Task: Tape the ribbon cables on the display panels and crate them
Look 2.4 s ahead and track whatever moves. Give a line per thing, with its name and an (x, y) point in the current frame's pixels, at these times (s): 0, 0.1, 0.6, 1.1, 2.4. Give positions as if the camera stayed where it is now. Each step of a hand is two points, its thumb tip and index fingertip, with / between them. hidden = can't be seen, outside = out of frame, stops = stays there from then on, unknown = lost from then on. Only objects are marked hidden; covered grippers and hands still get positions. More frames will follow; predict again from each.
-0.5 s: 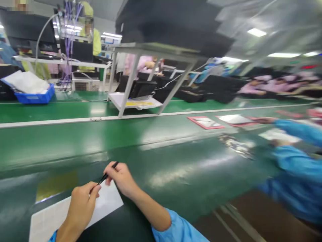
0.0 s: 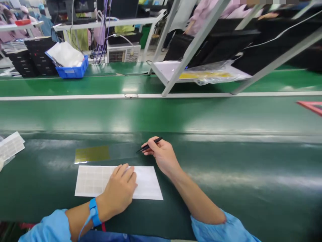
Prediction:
black tweezers: (150, 145) (140, 145) (120, 147) stops
left hand: (136, 184)/(136, 177) (135, 182)/(135, 177) (103, 166)/(104, 156) stops
right hand: (146, 139)/(146, 144) (136, 138)/(137, 144) (113, 145)/(119, 148) (111, 145)/(119, 150) (110, 143)/(117, 148)

